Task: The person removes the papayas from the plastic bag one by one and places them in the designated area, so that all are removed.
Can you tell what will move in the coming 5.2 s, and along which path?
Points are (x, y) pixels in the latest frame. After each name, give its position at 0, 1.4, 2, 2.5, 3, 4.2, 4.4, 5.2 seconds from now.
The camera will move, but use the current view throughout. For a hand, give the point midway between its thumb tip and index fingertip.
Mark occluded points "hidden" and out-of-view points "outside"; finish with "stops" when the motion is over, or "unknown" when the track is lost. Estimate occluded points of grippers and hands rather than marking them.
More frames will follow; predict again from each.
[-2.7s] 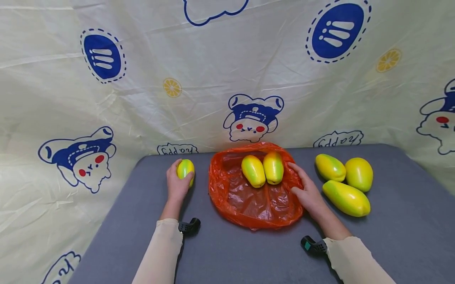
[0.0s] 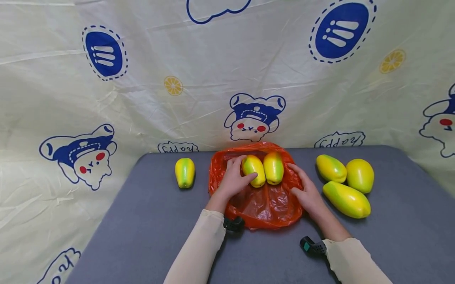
yellow-green papaya: (254, 170) (253, 173) (251, 171) (249, 170) (250, 167) (204, 182) (193, 186) (176, 194)
left hand: (258, 165) (265, 168) (263, 166) (262, 164) (264, 161) (217, 175) (208, 178) (190, 186)

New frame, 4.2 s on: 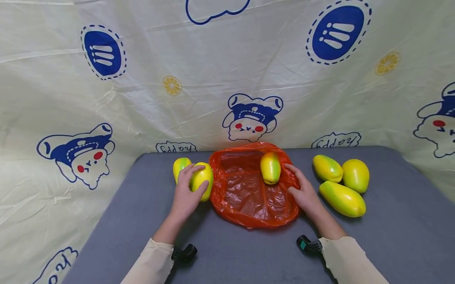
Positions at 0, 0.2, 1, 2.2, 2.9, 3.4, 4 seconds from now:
yellow-green papaya: (202, 181) (192, 185) (174, 193) (167, 196) stops
left hand: (216, 174) (206, 177) (188, 185) (178, 183) (196, 176) (227, 169) (255, 164)

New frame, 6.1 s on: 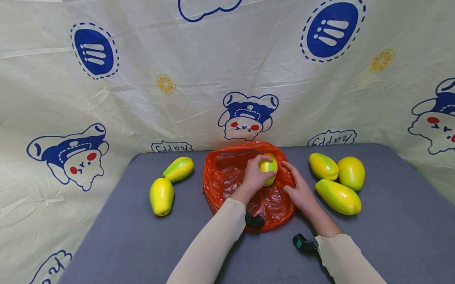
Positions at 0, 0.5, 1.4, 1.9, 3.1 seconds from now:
yellow-green papaya: (267, 169) (267, 169) (249, 165) (226, 166) (195, 175)
left hand: (280, 165) (279, 166) (262, 164) (240, 165) (209, 173)

